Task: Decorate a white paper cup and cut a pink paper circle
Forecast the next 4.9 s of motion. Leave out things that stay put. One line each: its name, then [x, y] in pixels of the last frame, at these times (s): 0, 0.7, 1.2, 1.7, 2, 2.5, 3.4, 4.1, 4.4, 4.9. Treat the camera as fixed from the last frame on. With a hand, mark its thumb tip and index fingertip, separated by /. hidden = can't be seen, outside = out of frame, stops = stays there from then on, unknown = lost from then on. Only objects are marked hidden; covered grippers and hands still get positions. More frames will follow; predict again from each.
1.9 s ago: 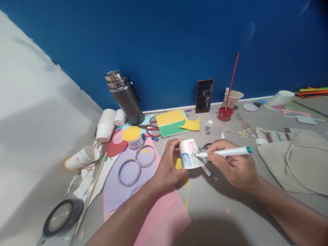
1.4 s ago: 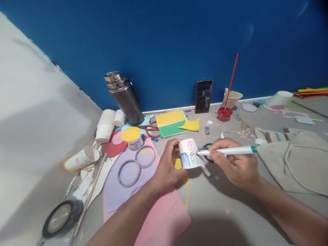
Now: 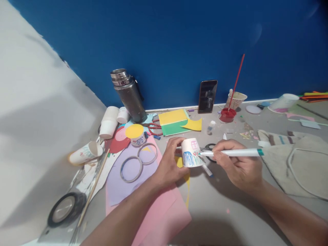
white marker with green end: [233, 153] [227, 155] [227, 155] [229, 155] [233, 154] [232, 155] [239, 151] [235, 154] [240, 149] [215, 146]
left hand: [188, 167]/[188, 142] [189, 169]/[191, 144] [190, 169]/[191, 144] [191, 168]/[190, 143] [190, 169]/[189, 142] [192, 169]/[191, 143] [192, 169]/[191, 142] [191, 171]/[192, 143] [193, 169]/[190, 142] [200, 168]/[187, 137]
right hand: [216, 151]/[215, 156] [211, 153]/[210, 159] [211, 154]/[211, 161] [213, 154]/[212, 160] [216, 152]/[216, 159] [217, 152]/[215, 160] [223, 148]/[222, 155] [217, 152]/[218, 159] [221, 148]/[218, 149] [201, 169]/[201, 135]

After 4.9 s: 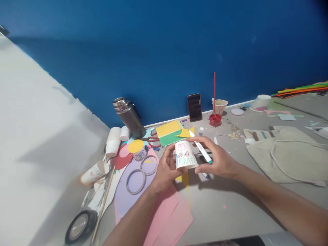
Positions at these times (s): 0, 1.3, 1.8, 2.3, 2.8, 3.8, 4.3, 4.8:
decorated white paper cup: [185, 155] [185, 154] [185, 155] [172, 145] [166, 151] [186, 154] [190, 158] [188, 156]
white marker with green end: [201, 149] [200, 149] [199, 147] [206, 135] [202, 146] [199, 147] [201, 149] [204, 144]
left hand: [191, 169]/[180, 145] [185, 173]/[179, 143] [186, 169]/[179, 145] [174, 159]/[165, 141] [161, 160]/[169, 143] [186, 173]/[181, 143] [189, 172]/[184, 147] [185, 169]/[182, 147]
right hand: [192, 170]/[189, 141] [193, 165]/[190, 141] [193, 167]/[189, 141] [200, 145]/[198, 130] [198, 159]/[196, 139] [192, 168]/[187, 141] [197, 170]/[188, 144] [199, 162]/[193, 140]

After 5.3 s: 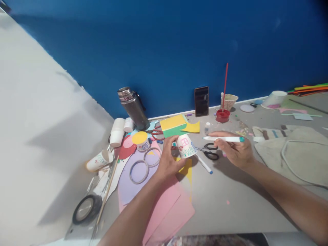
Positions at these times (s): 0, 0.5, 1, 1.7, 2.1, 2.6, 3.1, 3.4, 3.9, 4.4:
decorated white paper cup: [186, 146] [184, 145] [179, 141] [181, 146] [188, 147] [187, 150] [186, 150] [177, 144] [175, 142] [175, 142]
white marker with green end: [224, 139] [223, 140] [217, 146] [210, 149] [214, 148] [218, 149] [212, 153] [198, 167] [181, 185] [181, 185]
left hand: [185, 158]/[180, 138] [183, 157]/[178, 138] [179, 155]/[175, 136] [181, 161]/[180, 136] [188, 161]/[182, 140] [184, 162]/[184, 141] [182, 161]/[183, 142] [177, 154]/[172, 137] [178, 150]/[170, 136] [178, 151]/[169, 136]
right hand: [216, 138]/[209, 138] [213, 140]/[208, 139] [209, 146]/[204, 145] [204, 151]/[197, 147] [206, 148]/[202, 145] [210, 149]/[209, 150] [205, 155]/[202, 155] [200, 163]/[193, 164] [205, 156]/[202, 157] [228, 145]/[223, 147]

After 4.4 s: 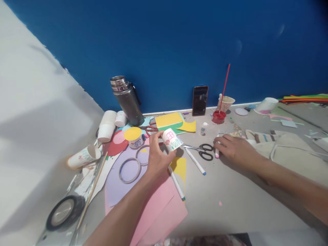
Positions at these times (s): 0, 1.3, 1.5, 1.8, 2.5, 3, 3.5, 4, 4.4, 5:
decorated white paper cup: [171, 140] [175, 142] [177, 144] [180, 147] [182, 149] stops
long red paintbrush: [224, 90] [271, 98] [285, 101] [252, 141] [237, 144] [239, 143] [241, 142] [240, 143] [238, 147] [237, 148]
left hand: [174, 150]/[166, 134] [176, 152]/[170, 134] [178, 156]/[173, 135] [181, 159]/[177, 138] [181, 161]/[180, 139] [182, 161]/[179, 139] [183, 160]/[179, 139] [183, 161]/[179, 139] [183, 161]/[180, 139] [184, 161]/[181, 140]

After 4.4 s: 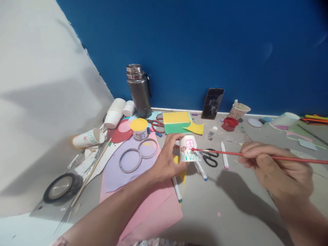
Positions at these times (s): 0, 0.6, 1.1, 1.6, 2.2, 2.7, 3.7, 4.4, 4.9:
decorated white paper cup: [189, 148] [189, 149] [189, 148] [189, 148] [190, 148] [189, 150] [191, 151] [184, 143] [182, 141]
long red paintbrush: [261, 156] [260, 158] [263, 154] [264, 154] [262, 155] [263, 154] [272, 152] outside [277, 88]
left hand: [187, 161]/[187, 138] [187, 162]/[188, 139] [190, 161]/[186, 138] [189, 161]/[186, 138] [189, 162]/[187, 138] [188, 164]/[188, 139] [188, 164]/[190, 140] [181, 153]/[179, 133] [183, 151]/[177, 131]
right hand: [257, 157]/[247, 160] [253, 157]/[242, 159] [263, 153]/[254, 154] [266, 153]/[256, 152] [261, 154]/[251, 154] [265, 153]/[255, 154] [269, 148]/[258, 148] [294, 87]/[283, 93] unknown

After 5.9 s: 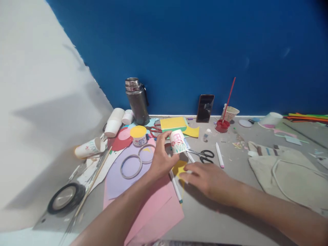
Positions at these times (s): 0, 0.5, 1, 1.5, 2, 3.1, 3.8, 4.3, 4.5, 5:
decorated white paper cup: [179, 141] [176, 139] [178, 143] [190, 156] [191, 158] stops
white marker with green end: [176, 186] [179, 191] [234, 152] [221, 158] [218, 159] [218, 161] [216, 163] [217, 163] [217, 163] [221, 161]
left hand: [176, 153]/[172, 133] [176, 150]/[169, 130] [178, 153]/[174, 134] [184, 167]/[189, 145] [184, 169]/[192, 148] [186, 170]/[192, 148] stops
right hand: [191, 178]/[183, 178] [180, 185]/[179, 186] [221, 151]/[224, 155] [210, 159]/[208, 160] [207, 161]/[205, 162] [207, 163]/[204, 165] [206, 163]/[204, 166] [206, 164]/[204, 167] [206, 164]/[204, 167] [211, 161]/[209, 165]

